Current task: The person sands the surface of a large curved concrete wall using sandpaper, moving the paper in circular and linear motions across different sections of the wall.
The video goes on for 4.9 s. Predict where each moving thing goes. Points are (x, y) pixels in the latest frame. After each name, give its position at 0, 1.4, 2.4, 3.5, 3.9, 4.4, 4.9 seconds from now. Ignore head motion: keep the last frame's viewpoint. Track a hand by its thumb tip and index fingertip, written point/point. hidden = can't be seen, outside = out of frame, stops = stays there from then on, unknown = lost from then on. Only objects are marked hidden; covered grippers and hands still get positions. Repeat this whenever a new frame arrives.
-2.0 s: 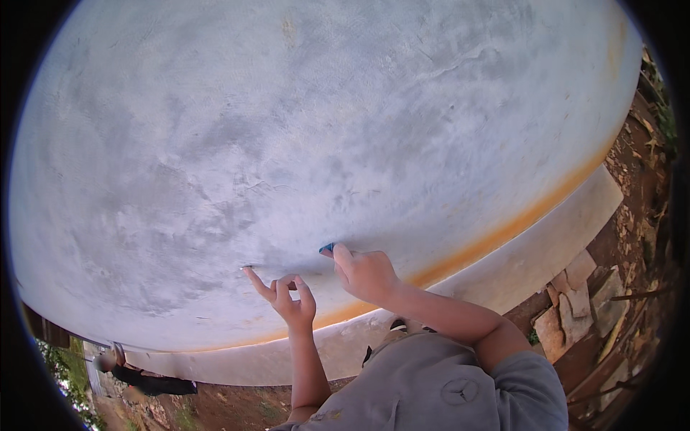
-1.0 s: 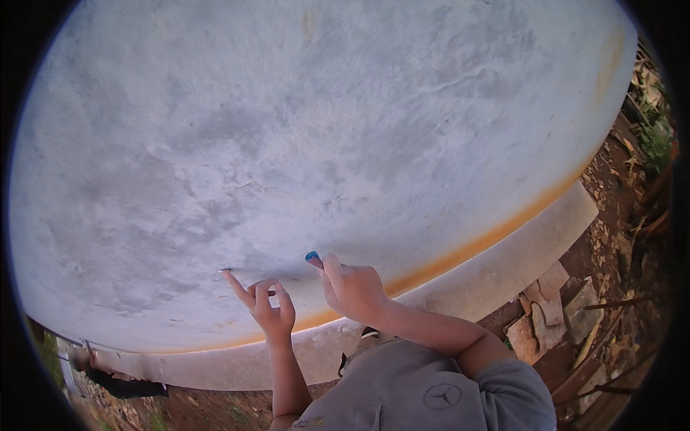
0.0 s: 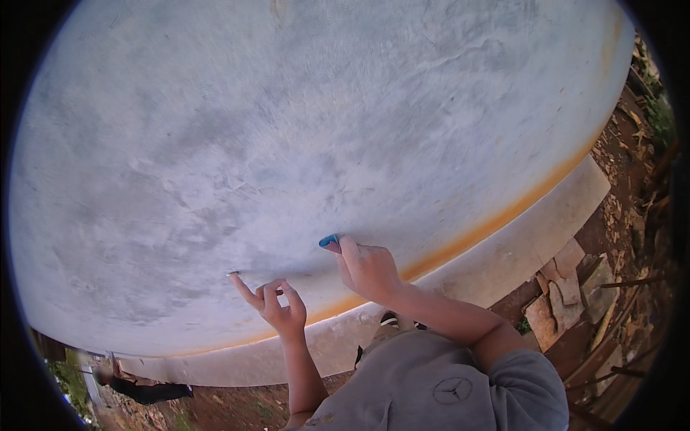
folded maroon sandpaper with blue backing: (331, 244) (408, 280) (390, 296) (304, 305) (304, 276) (299, 276) (290, 272)
left hand: (279, 285)/(280, 282) (298, 296)/(326, 268) (322, 306)/(316, 317) (256, 324)/(256, 324) (239, 317)/(236, 315) stops
right hand: (338, 259)/(347, 257) (404, 283)/(415, 280) (386, 299)/(395, 295) (298, 309)/(306, 301) (295, 271)/(306, 262) (288, 271)/(300, 261) (282, 266)/(290, 262)

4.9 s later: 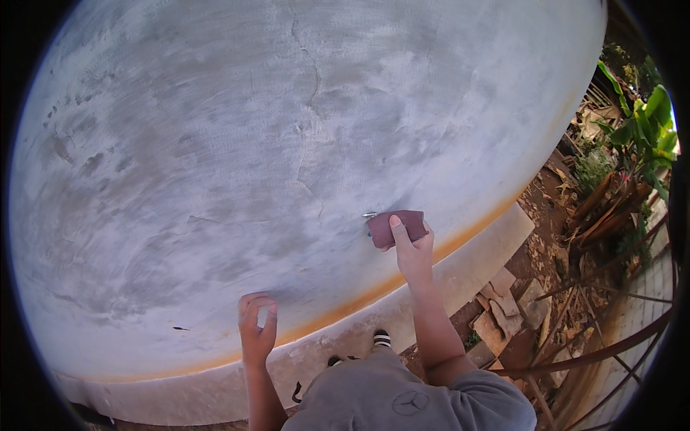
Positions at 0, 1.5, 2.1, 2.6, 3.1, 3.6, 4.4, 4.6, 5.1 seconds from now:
folded maroon sandpaper with blue backing: (396, 227) (392, 228) (374, 245) (369, 248) (388, 237) (384, 233) (386, 238) (391, 242) (402, 228)
right hand: (395, 218)/(391, 220) (391, 218)/(388, 223) (382, 242)/(384, 235) (376, 242)/(380, 238) (388, 228)/(395, 233) (386, 226)/(394, 231) (380, 232)/(389, 233) (385, 236)/(389, 229) (394, 228)/(395, 222)

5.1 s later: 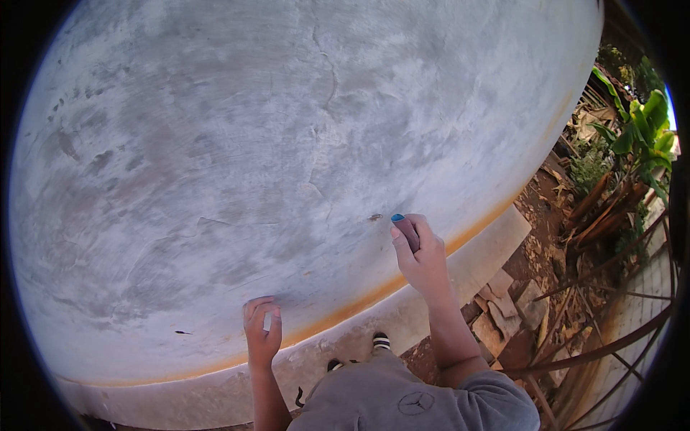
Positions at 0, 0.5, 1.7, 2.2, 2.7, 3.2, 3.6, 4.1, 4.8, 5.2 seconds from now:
folded maroon sandpaper with blue backing: (406, 231) (392, 223) (379, 225) (403, 237) (375, 241) (365, 250) (358, 260) (355, 253) (361, 252) (382, 234)
left hand: (276, 312)/(276, 310) (275, 312)/(276, 310) (340, 261)/(338, 253) (354, 244)/(348, 235) (343, 248)/(337, 251) (339, 247)/(334, 252) (336, 246)/(333, 254) (327, 254)/(300, 263) (335, 247)/(234, 240) (336, 245)/(236, 236)
right hand: (399, 230)/(400, 225) (387, 223)/(387, 221) (382, 226)/(385, 228) (401, 236)/(395, 234) (377, 244)/(370, 243) (365, 249)/(360, 254) (352, 259)/(345, 261) (358, 258)/(352, 257) (363, 258)/(362, 255) (385, 244)/(386, 224)

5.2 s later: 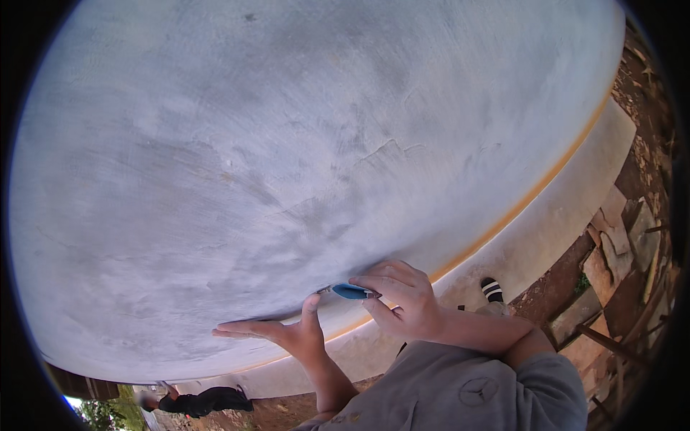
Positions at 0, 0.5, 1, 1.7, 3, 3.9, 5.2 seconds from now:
folded maroon sandpaper with blue backing: (354, 291) (341, 294) (334, 299) (339, 326) (345, 291) (333, 294) (412, 233)
right hand: (366, 296)/(353, 281) (361, 296)/(343, 282) (355, 299)/(340, 284) (356, 314)/(335, 305) (359, 295)/(344, 285) (358, 292)/(342, 280) (410, 234)/(417, 226)

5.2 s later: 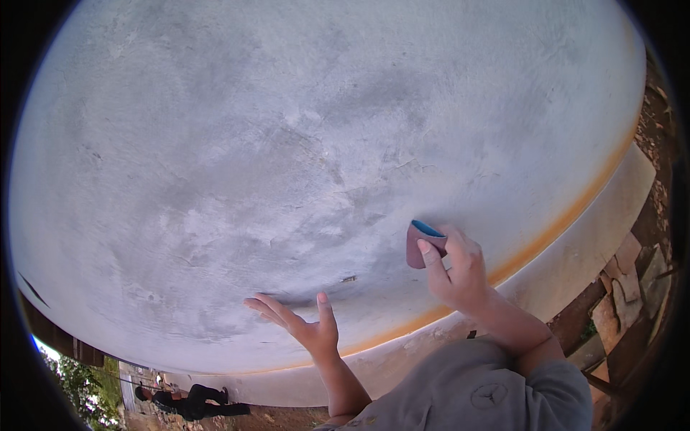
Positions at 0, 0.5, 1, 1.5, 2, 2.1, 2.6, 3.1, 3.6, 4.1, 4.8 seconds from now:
folded maroon sandpaper with blue backing: (425, 242) (437, 223) (249, 307) (251, 272) (244, 296) (243, 285) (240, 260) (244, 253) (244, 268) (257, 287) (351, 318)
left hand: (319, 292)/(255, 293) (279, 332)/(250, 323) (281, 327)/(240, 321) (298, 315)/(250, 310) (299, 321)/(253, 309) (298, 321)/(251, 310) (294, 323)/(249, 313) (293, 326)/(250, 315) (278, 332)/(243, 324) (276, 332)/(241, 326) (267, 302)/(217, 292)
right hand: (423, 243)/(430, 238) (432, 218)/(441, 218) (268, 307)/(262, 305) (246, 268)/(249, 271) (241, 289)/(243, 290) (237, 286)/(243, 286) (240, 269)/(250, 273) (250, 264)/(259, 266) (248, 278)/(256, 280) (262, 290)/(263, 291) (362, 322)/(363, 315)

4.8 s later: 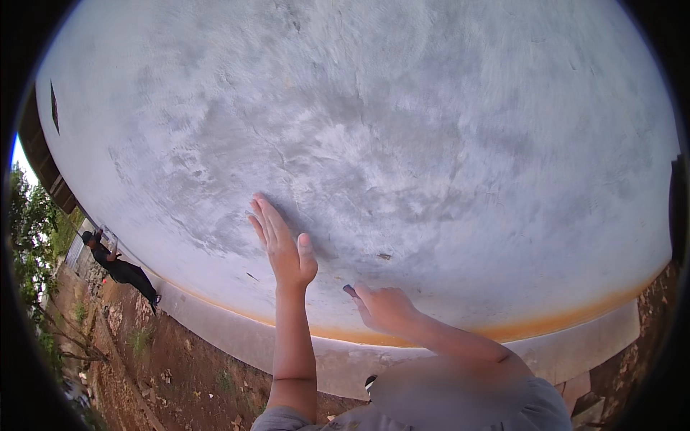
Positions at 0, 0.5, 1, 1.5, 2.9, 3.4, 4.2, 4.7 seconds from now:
folded maroon sandpaper with blue backing: (351, 292) (413, 313) (413, 323) (416, 331) (211, 17) (210, 27) (209, 43) (241, 91)
left hand: (308, 236)/(264, 204) (323, 232)/(279, 203) (333, 242)/(292, 214) (347, 229)/(315, 190) (311, 228)/(275, 203) (292, 239)/(249, 230) (282, 243)/(243, 231) (249, 220)/(225, 196)
right hand: (358, 300)/(363, 295) (410, 313)/(417, 308) (412, 326)/(418, 319) (415, 333)/(423, 328) (219, 26)/(234, 28) outside (227, 52)/(233, 70) (252, 105)/(253, 122)

